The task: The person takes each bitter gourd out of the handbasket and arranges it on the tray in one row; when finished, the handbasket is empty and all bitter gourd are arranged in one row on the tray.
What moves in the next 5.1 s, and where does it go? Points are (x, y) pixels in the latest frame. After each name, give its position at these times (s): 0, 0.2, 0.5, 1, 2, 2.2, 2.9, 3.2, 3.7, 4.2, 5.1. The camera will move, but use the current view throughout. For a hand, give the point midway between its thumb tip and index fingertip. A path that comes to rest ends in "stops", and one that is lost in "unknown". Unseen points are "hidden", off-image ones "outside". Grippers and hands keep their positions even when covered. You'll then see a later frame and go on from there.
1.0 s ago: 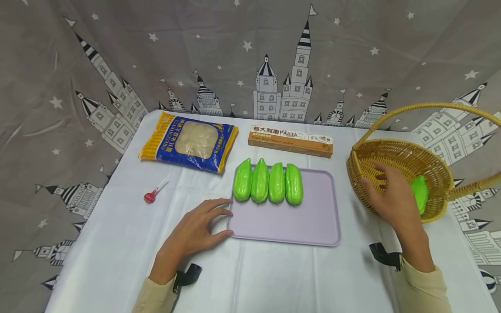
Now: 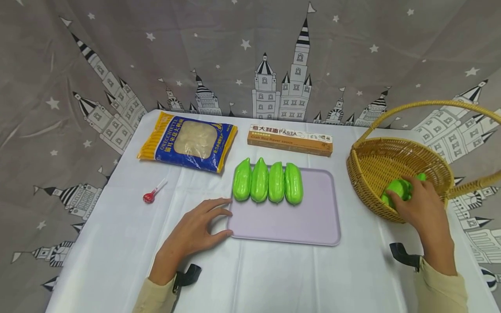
green bitter gourd: (395, 191) (395, 190) (391, 188) (388, 177) (344, 177) (334, 180) (312, 181) stops
right hand: (386, 184) (383, 184) (379, 184) (380, 173) (335, 176) (325, 178) (302, 176) (301, 176) (301, 177) (313, 174) (364, 173)

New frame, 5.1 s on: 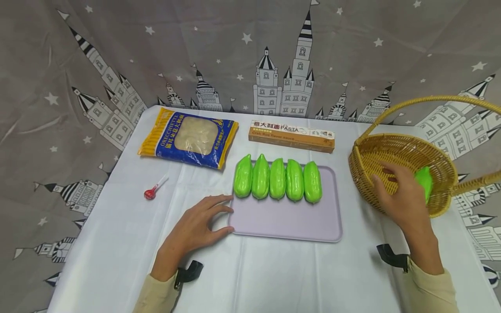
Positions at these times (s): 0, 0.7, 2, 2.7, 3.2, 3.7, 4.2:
green bitter gourd: (423, 184) (420, 183) (413, 182) (405, 183) (399, 177) (383, 174) (349, 177)
right hand: (366, 171) (399, 176) (405, 177) (394, 179) (389, 172) (374, 170) (339, 174)

